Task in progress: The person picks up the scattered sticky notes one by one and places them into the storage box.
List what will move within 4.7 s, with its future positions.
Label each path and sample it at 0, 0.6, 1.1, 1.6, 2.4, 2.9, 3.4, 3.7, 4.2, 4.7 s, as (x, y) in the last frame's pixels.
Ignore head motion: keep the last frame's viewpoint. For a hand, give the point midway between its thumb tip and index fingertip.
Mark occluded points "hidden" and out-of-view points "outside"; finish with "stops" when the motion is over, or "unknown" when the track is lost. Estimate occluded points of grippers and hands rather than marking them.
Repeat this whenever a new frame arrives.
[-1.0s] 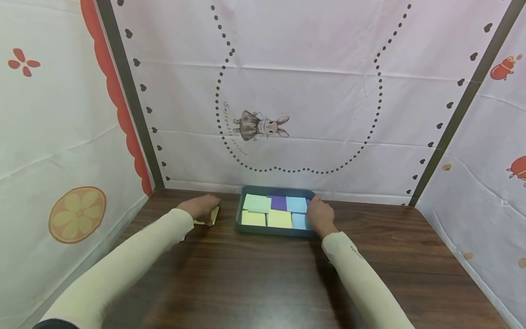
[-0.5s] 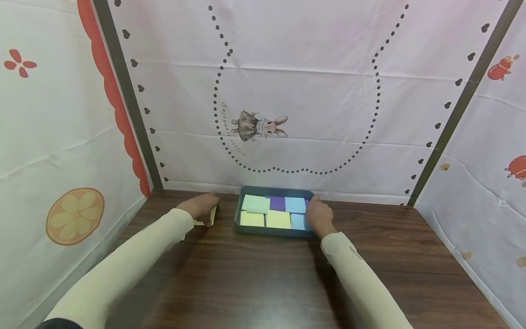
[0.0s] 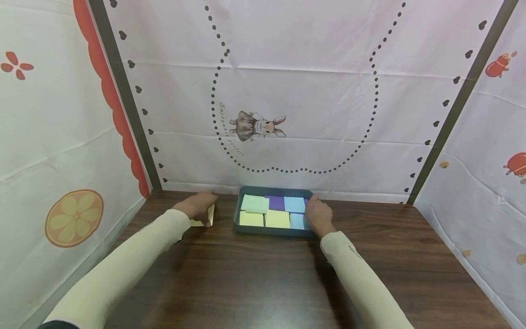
yellow sticky note: (209, 217) (205, 215) (206, 215) (208, 214) (213, 209) (219, 201) (227, 196) (233, 194) (243, 196) (247, 203)
left hand: (205, 215) (205, 205) (206, 203) (208, 203) (210, 200) (217, 190) (225, 185) (232, 182) (242, 186) (247, 193)

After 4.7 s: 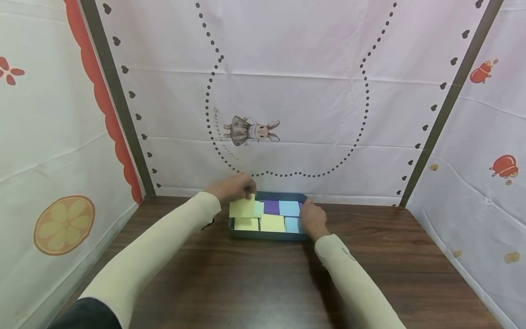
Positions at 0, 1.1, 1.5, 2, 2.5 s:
yellow sticky note: (242, 207) (248, 220) (248, 224) (249, 226) hidden
left hand: (242, 197) (248, 211) (249, 214) (245, 217) unknown

